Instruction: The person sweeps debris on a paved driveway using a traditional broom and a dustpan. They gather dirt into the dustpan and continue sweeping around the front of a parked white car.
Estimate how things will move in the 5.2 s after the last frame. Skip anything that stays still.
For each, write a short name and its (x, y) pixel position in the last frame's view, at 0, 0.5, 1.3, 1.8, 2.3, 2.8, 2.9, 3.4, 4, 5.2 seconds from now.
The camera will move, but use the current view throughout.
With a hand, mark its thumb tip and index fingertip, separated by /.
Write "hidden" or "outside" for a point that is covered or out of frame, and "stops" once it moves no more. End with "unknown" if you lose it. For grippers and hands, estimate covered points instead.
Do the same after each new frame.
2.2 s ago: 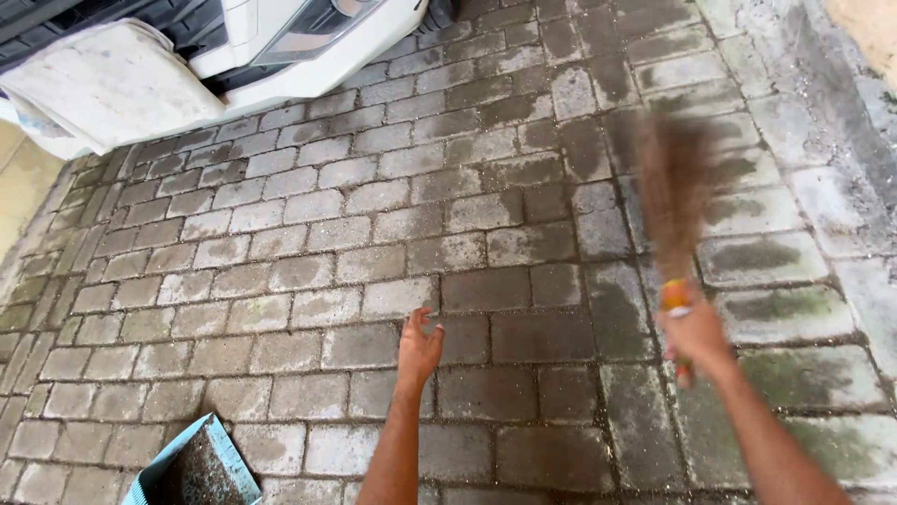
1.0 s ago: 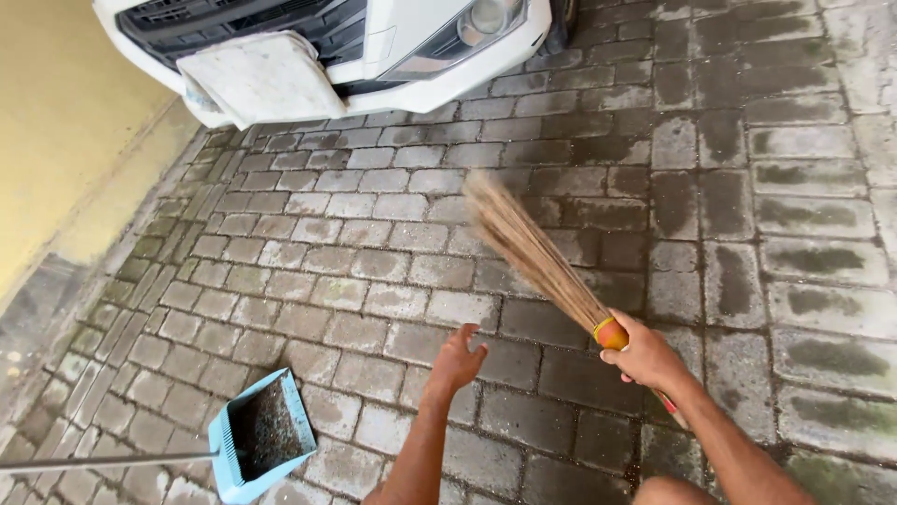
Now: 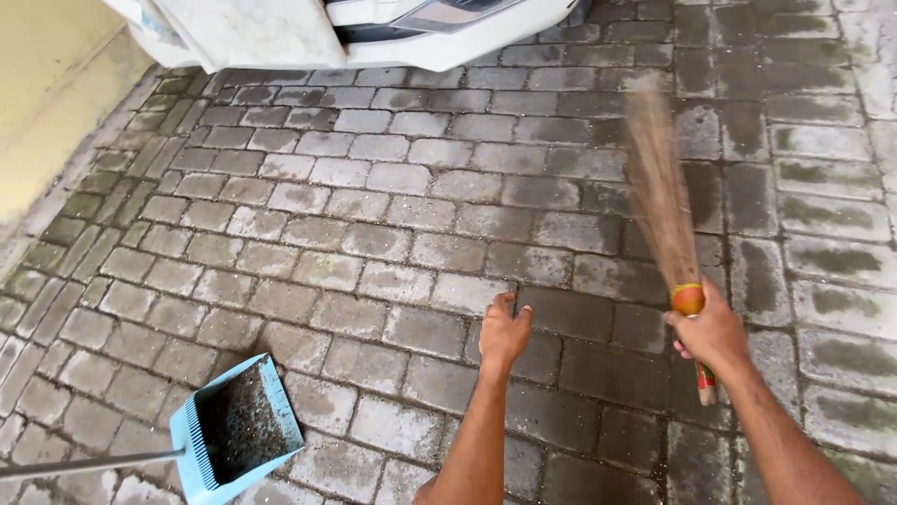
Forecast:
stick broom with orange collar: (674, 245) (550, 278) (519, 277) (655, 230) (780, 223) (816, 215) (829, 204) (758, 183) (828, 121) (630, 177)
left hand: (526, 309)/(514, 299) (534, 306)/(513, 290) (522, 286)/(512, 291) (535, 285)/(531, 286) (556, 290)/(552, 286) (530, 287)/(522, 281) (526, 285)/(517, 280) (532, 273)/(521, 269) (531, 249)/(516, 245) (592, 201)/(580, 200)
right hand: (667, 316)/(687, 285) (602, 348)/(608, 303) (557, 341)/(560, 295) (661, 307)/(699, 257) (774, 301)/(830, 243) (804, 294)/(857, 250) (815, 280)/(868, 237) (755, 244)/(757, 228) (815, 196)/(836, 169) (679, 230)/(678, 199)

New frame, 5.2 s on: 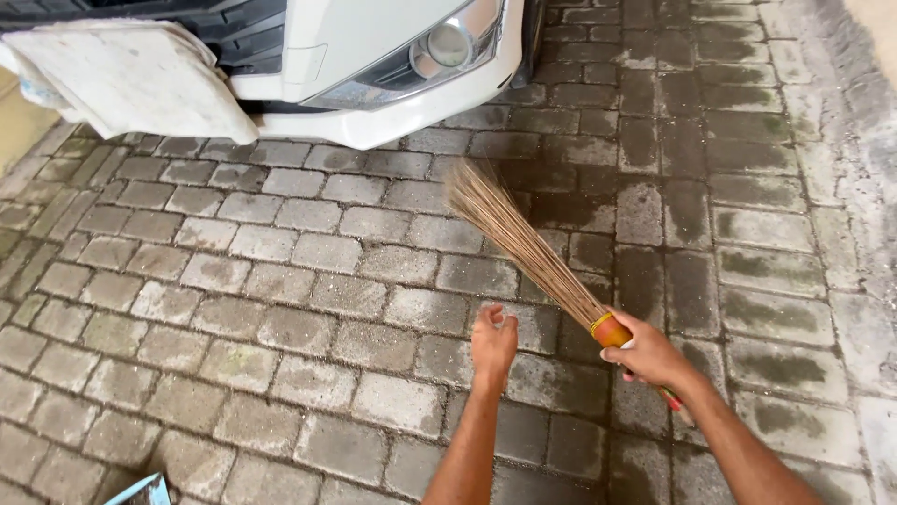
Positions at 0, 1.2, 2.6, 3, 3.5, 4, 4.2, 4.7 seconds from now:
stick broom with orange collar: (561, 283) (687, 257) (778, 171) (672, 201) (803, 118) (657, 175) (718, 144) (632, 192)
left hand: (517, 317)/(507, 308) (511, 316)/(504, 302) (496, 296)/(491, 288) (508, 295)/(503, 287) (494, 286)/(487, 282) (513, 269)/(509, 267) (507, 276)/(504, 275) (486, 285)/(482, 281)
right hand: (610, 354)/(612, 310) (699, 341)/(732, 278) (767, 228)/(779, 204) (728, 267)/(724, 214) (803, 190)/(831, 147) (724, 229)/(695, 185) (767, 217)/(758, 161) (667, 254)/(654, 214)

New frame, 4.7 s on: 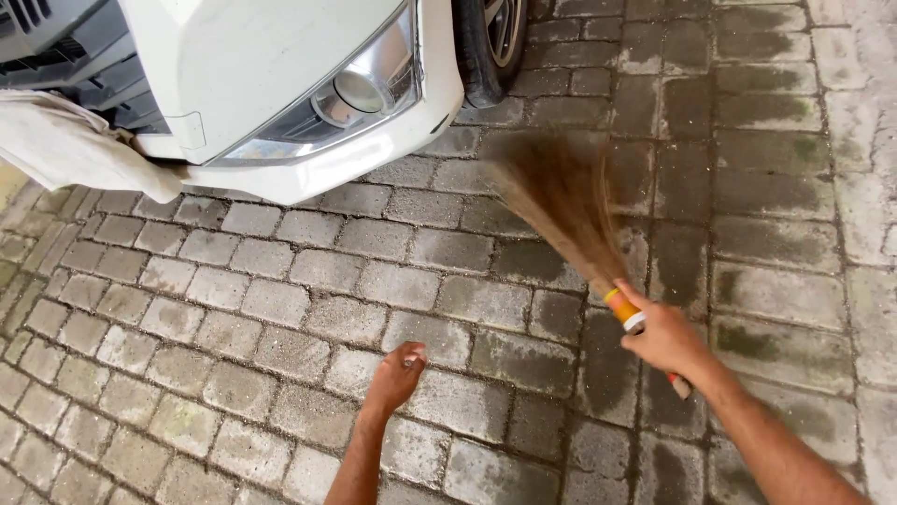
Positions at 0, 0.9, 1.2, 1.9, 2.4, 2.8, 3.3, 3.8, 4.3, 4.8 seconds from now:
stick broom with orange collar: (594, 257) (444, 333) (511, 314) (449, 352) (321, 434) (389, 429) (363, 430) (466, 375) (531, 329) (437, 294)
left hand: (425, 357)/(426, 347) (322, 402)/(323, 387) (257, 438)/(262, 420) (243, 455)/(246, 440) (239, 462)/(244, 444) (223, 474)/(228, 453) (231, 474)/(234, 451) (242, 470)/(252, 442) (210, 494)/(216, 463) (194, 502)/(197, 485)
right hand: (630, 342)/(622, 285) (503, 418)/(488, 348) (519, 396)/(528, 334) (471, 442)/(478, 373) outside/(366, 443) outside/(414, 448) outside/(400, 445) (509, 487)/(514, 405) (552, 421)/(575, 358) (438, 363)/(451, 316)

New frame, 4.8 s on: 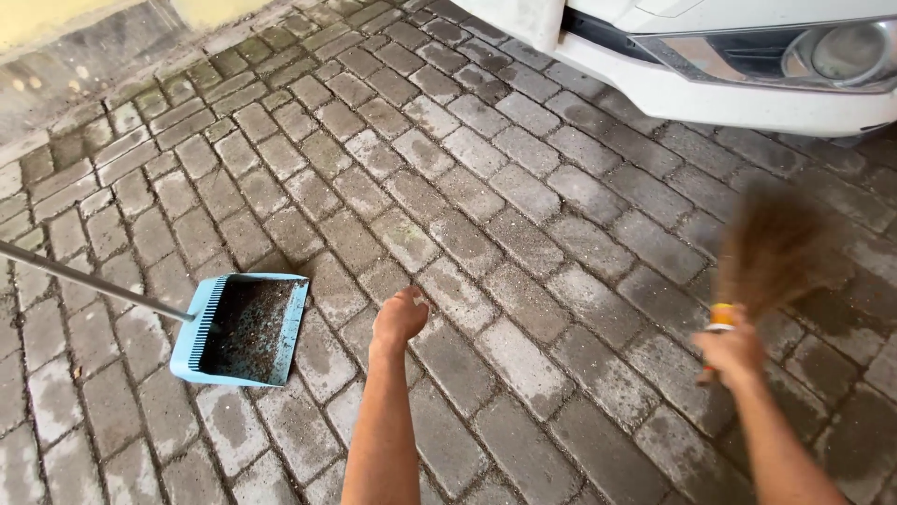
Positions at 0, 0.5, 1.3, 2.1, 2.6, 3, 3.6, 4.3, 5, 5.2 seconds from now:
stick broom with orange collar: (746, 281) (663, 260) (671, 278) (534, 229) (559, 272) (578, 262) (604, 279) (603, 274) (613, 279) (618, 277)
left hand: (424, 307)/(421, 297) (431, 309)/(428, 302) (422, 313)/(419, 300) (419, 320)/(416, 311) (419, 316)/(415, 308) (407, 315)/(407, 299) stops
right hand: (699, 339)/(734, 308) (666, 346)/(680, 288) (677, 364)/(697, 301) (579, 304)/(577, 251) (571, 348)/(577, 297) (604, 345)/(614, 283) (599, 354)/(636, 303) (595, 326)/(603, 319) (614, 340)/(646, 299) (620, 331)/(650, 284)

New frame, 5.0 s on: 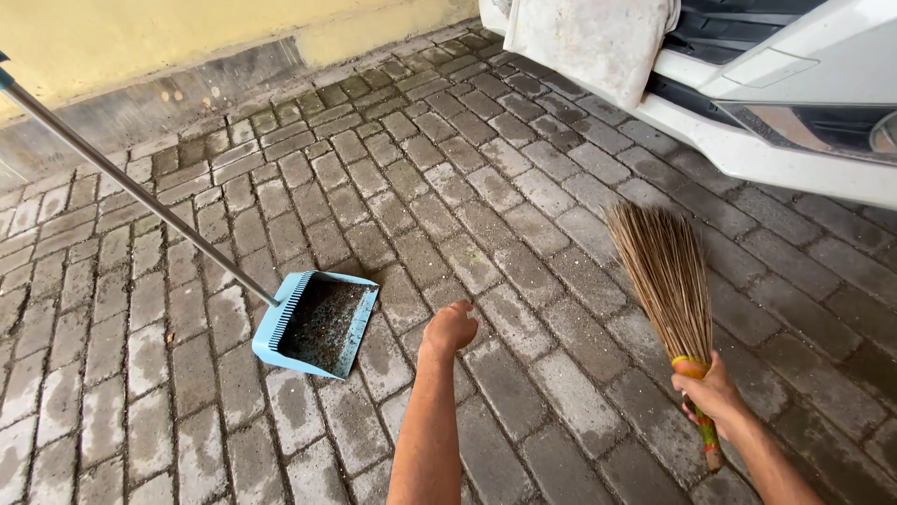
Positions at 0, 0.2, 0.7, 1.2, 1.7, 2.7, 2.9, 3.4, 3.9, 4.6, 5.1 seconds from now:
stick broom with orange collar: (678, 327) (686, 324) (591, 338) (657, 342) (528, 369) (860, 386) (822, 345) (578, 255) (606, 287) (608, 313) (642, 384)
left hand: (473, 322)/(471, 309) (472, 323)/(469, 311) (455, 329)/(452, 317) (457, 330)/(454, 313) (464, 334)/(462, 318) (484, 333)/(476, 302) (468, 338)/(462, 310) (435, 362)/(428, 344) (438, 349)/(429, 335) (391, 362)/(387, 347) (420, 386)/(433, 363)
right hand: (676, 387)/(712, 352) (683, 378)/(719, 336) (592, 402)/(599, 363) (649, 408)/(684, 365) (569, 443)/(575, 382) (811, 435)/(882, 431) (766, 373)/(821, 363) (602, 297)/(610, 264) (584, 339)/(600, 309) (603, 375)/(612, 352) (641, 453)/(651, 441)

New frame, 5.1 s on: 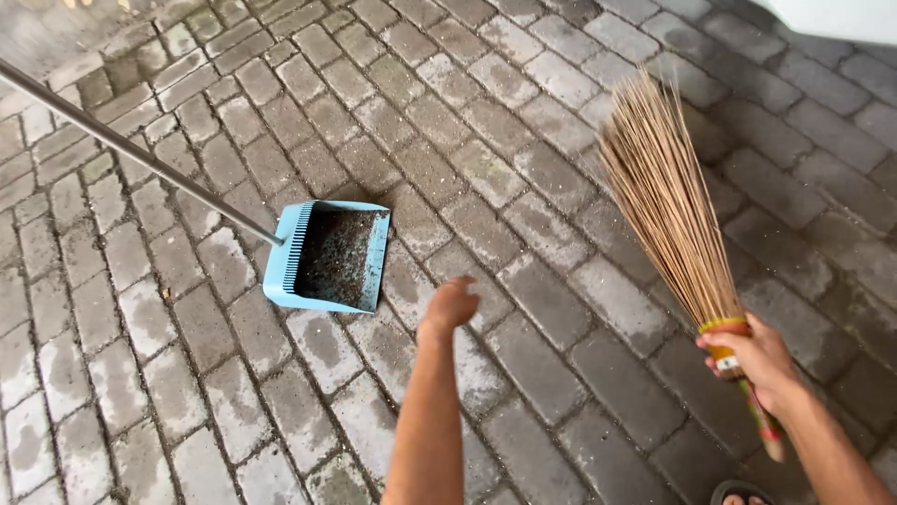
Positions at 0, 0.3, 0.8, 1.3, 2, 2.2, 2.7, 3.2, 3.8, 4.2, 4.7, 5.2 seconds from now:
stick broom with orange collar: (701, 271) (846, 298) (563, 314) (684, 311) (740, 308) (566, 322) (654, 319) (625, 290) (514, 315) (645, 299) (736, 295) (807, 276)
left hand: (467, 304)/(473, 278) (510, 301)/(511, 283) (439, 299)/(440, 280) (427, 294)/(424, 280) (428, 295)/(425, 278) (424, 296)/(420, 277) (415, 299)/(411, 282) (416, 297)/(412, 280) (428, 289)/(424, 272) (429, 291)/(424, 269) (462, 291)/(459, 269) (442, 288)/(440, 261)
right hand: (701, 338)/(710, 325) (805, 375)/(829, 372) (564, 386)/(581, 377) (634, 375)/(654, 371) (666, 384)/(690, 374) (567, 389)/(577, 372) (615, 393)/(629, 382) (618, 374)/(637, 346) (551, 390)/(559, 344) (644, 385)/(675, 337) (718, 390)/(771, 332) (770, 349)/(838, 314)

